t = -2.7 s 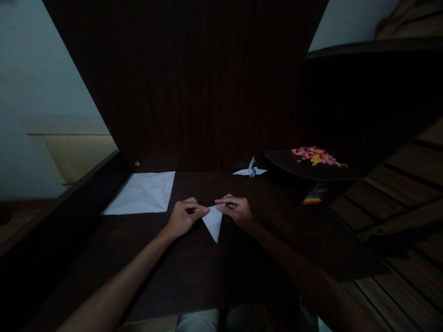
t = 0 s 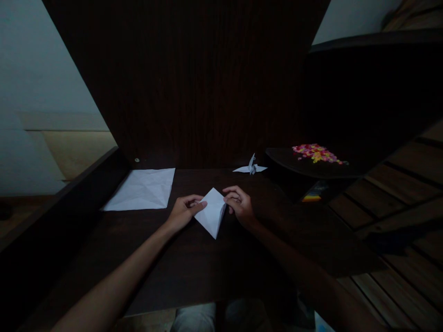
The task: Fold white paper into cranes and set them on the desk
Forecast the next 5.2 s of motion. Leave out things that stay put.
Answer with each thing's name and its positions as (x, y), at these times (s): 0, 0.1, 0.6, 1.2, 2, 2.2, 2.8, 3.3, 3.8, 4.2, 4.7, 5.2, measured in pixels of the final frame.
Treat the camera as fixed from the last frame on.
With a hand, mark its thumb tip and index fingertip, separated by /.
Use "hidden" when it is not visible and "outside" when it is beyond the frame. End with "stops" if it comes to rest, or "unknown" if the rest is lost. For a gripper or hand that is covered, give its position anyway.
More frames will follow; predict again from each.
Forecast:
left hand: (208, 204)/(207, 202) (206, 202)/(206, 200) (201, 202)/(202, 198) (205, 229)/(209, 208) (202, 215)/(207, 206) (198, 214)/(208, 200) (199, 208)/(204, 194) (202, 206)/(204, 194) (203, 205)/(205, 198) (205, 213)/(207, 199) (200, 216)/(208, 198) (203, 217)/(209, 197)
right hand: (225, 199)/(224, 193) (226, 201)/(224, 195) (224, 202)/(221, 201) (223, 214)/(212, 211) (222, 221)/(212, 210) (221, 219)/(212, 209) (219, 207)/(214, 201) (220, 205)/(218, 200) (219, 206)/(216, 200) (219, 205)/(217, 200) stops

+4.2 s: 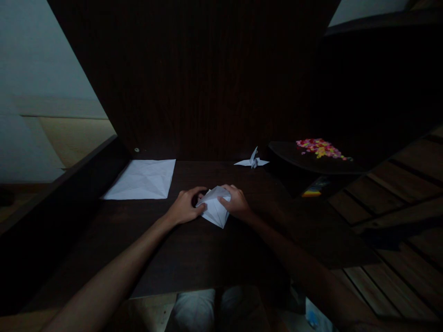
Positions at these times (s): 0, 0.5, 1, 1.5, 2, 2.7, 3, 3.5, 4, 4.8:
left hand: (205, 204)/(208, 191) (200, 207)/(209, 190) (203, 208)/(209, 189) (207, 206)/(209, 189) (208, 204)/(209, 188) (206, 200)/(206, 189) (207, 202)/(213, 198) (209, 206)/(210, 196) (210, 209)/(217, 199) (209, 213)/(217, 202)
right hand: (220, 197)/(217, 192) (217, 198)/(219, 191) (216, 198)/(220, 192) (217, 199)/(220, 191) (218, 198)/(220, 186) (214, 203)/(218, 188) (214, 204)/(218, 186) (222, 200)/(220, 186) (220, 196)/(217, 194) (218, 193)/(218, 194)

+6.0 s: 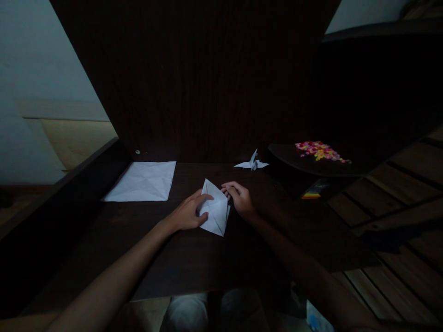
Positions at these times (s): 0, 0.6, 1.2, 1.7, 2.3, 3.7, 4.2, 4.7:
folded white origami paper: (214, 208) (210, 207) (207, 206) (206, 207) (207, 210) (211, 216) (210, 204) (209, 199)
left hand: (206, 215)/(214, 200) (204, 206)/(212, 198) (203, 203)/(208, 196) (202, 202)/(206, 195) (210, 209)/(211, 197) (212, 228)/(214, 194) (205, 206)/(209, 200) (203, 207)/(208, 198)
right hand: (226, 186)/(222, 188) (219, 196)/(217, 192) (222, 202)/(216, 195) (215, 203)/(213, 196) (213, 205)/(210, 200) (217, 199)/(215, 188) (219, 202)/(212, 192) (216, 206)/(210, 194)

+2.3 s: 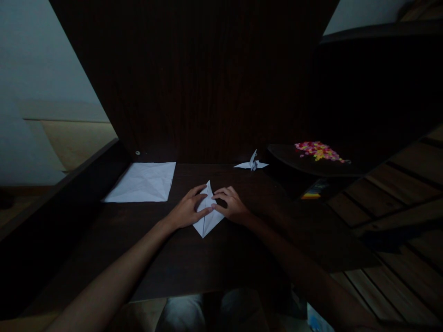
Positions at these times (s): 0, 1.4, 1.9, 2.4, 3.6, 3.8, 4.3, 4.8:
folded white origami paper: (207, 210) (211, 216) (210, 205) (209, 200) (211, 200) (210, 198) (206, 184) (212, 195)
left hand: (210, 210)/(211, 198) (212, 229)/(214, 195) (205, 206)/(209, 201) (203, 207)/(208, 199) (199, 207)/(211, 189) (197, 204)/(210, 189) (201, 190)/(199, 181) (205, 193)/(205, 190)
right hand: (213, 206)/(210, 200) (217, 199)/(215, 188) (219, 203)/(212, 193) (216, 206)/(210, 195) (222, 192)/(216, 190) (222, 191)/(217, 186) (224, 188)/(228, 176) (222, 193)/(225, 180)

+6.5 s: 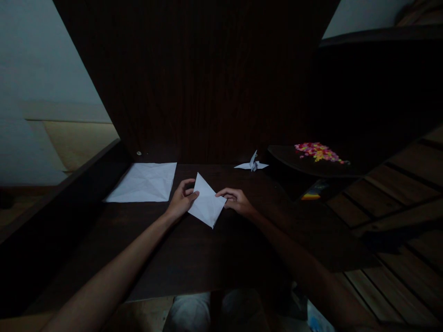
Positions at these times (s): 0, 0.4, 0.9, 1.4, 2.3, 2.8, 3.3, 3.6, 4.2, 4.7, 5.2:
folded white origami paper: (206, 202) (207, 204) (211, 199) (218, 202) (218, 200) (211, 202) (209, 198) (207, 200) (210, 205) (212, 215) (211, 216)
left hand: (201, 192)/(195, 181) (202, 195)/(204, 190) (196, 197)/(206, 190) (204, 205)/(212, 191) (212, 203)/(211, 192) (207, 196)/(206, 192) (209, 199)/(207, 190) (211, 205)/(208, 191) (214, 212)/(212, 195) (215, 225)/(218, 205) (214, 225)/(218, 207)
right hand: (224, 205)/(217, 198) (219, 203)/(217, 198) (222, 193)/(220, 195) (221, 201)/(219, 194) (216, 198)/(222, 191) (225, 189)/(221, 190) (222, 192)/(220, 190) (217, 197)/(219, 189) (215, 200)/(218, 199) (224, 187)/(227, 197) (226, 185)/(230, 195)

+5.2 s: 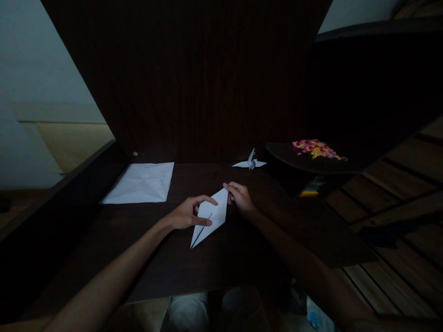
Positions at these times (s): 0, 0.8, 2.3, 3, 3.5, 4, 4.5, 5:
folded white origami paper: (210, 216) (205, 212) (202, 220) (198, 212) (194, 205) stops
left hand: (212, 225)/(216, 206) (211, 209)/(209, 202) (211, 211)/(213, 194) (204, 208)/(210, 199) (208, 209)/(210, 206) (208, 205)/(206, 207) stops
right hand: (224, 184)/(228, 194) (223, 190)/(220, 187) (218, 197)/(220, 200) (214, 202)/(214, 198) (217, 208)/(213, 203) (216, 205)/(214, 204) stops

